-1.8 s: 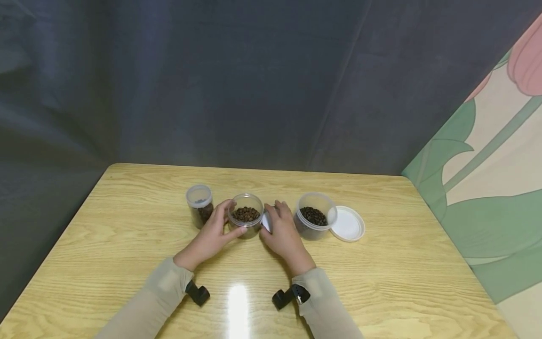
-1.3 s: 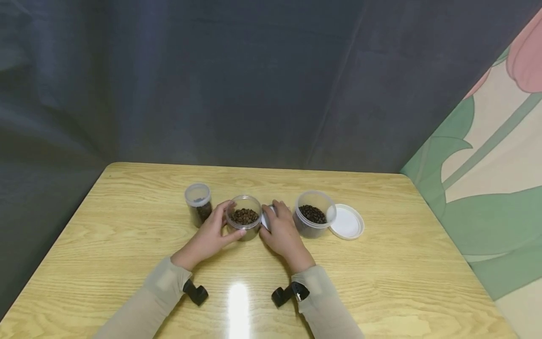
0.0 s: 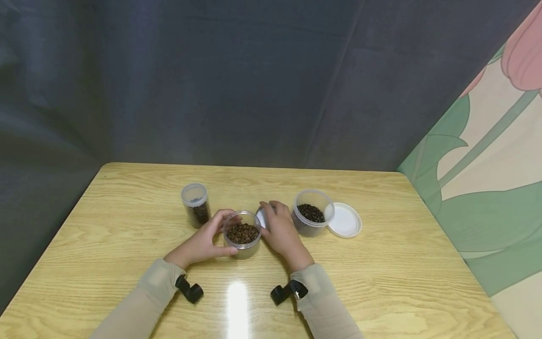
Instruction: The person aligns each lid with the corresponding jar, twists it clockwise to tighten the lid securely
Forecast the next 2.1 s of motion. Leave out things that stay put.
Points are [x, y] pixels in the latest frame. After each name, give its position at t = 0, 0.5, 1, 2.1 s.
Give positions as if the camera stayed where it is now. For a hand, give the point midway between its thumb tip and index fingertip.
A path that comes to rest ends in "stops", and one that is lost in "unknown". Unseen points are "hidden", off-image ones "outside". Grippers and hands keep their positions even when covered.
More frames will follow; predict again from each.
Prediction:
gold metal lid: [268, 217] [267, 213] [266, 208] [277, 204]
right hand: [264, 213] [265, 204] [267, 197] [285, 193]

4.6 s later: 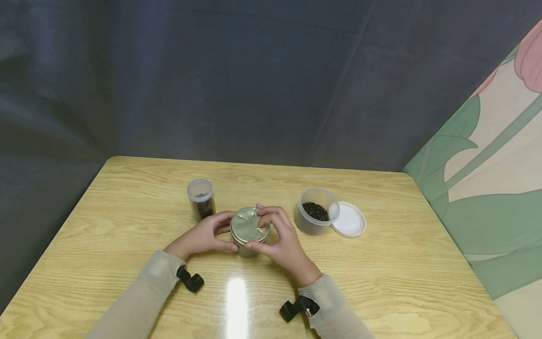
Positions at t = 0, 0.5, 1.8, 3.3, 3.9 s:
right hand: [259, 237] [260, 224] stops

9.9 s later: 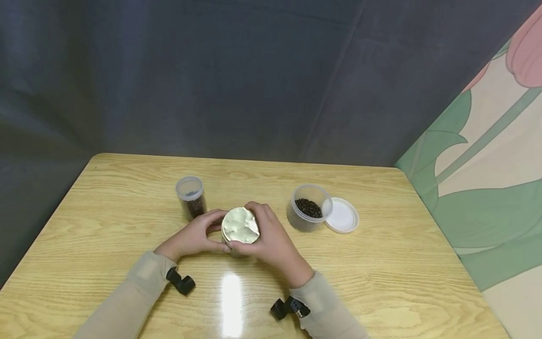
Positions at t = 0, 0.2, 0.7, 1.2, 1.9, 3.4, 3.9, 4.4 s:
clear jar of brown coffee beans: [241, 235] [241, 236] [242, 235] [242, 235] [242, 235] [243, 224] [243, 217] [242, 211]
gold metal lid: [241, 226] [241, 226] [242, 226] [242, 226] [242, 226] [243, 215] [243, 208] [242, 201]
left hand: [241, 231] [241, 230] [241, 230] [241, 231] [241, 231] [240, 221] [240, 215] [237, 209]
right hand: [242, 227] [243, 227] [251, 223] [248, 227] [248, 227] [256, 222] [257, 217] [256, 209]

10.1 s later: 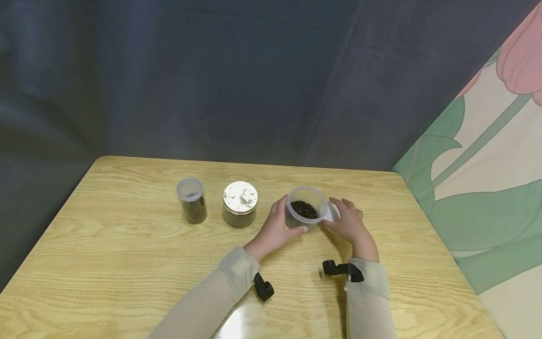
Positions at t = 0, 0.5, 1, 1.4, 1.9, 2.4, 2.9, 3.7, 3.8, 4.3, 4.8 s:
translucent plastic tub of dark beans: [306, 210] [305, 210] [305, 210] [303, 211] [300, 215] [297, 217] [300, 222] [297, 230] stops
white plastic lid: [340, 218] [339, 218] [339, 218] [338, 216] [339, 211] [343, 199] [332, 188] [330, 213] [328, 214] [312, 219] [304, 221]
left hand: [304, 210] [304, 209] [303, 210] [301, 211] [298, 214] [295, 218] [296, 221] [292, 227] stops
right hand: [332, 210] [332, 211] [332, 210] [333, 208] [340, 198] [345, 187] [334, 182] [340, 218] [337, 220] [321, 229] [312, 233]

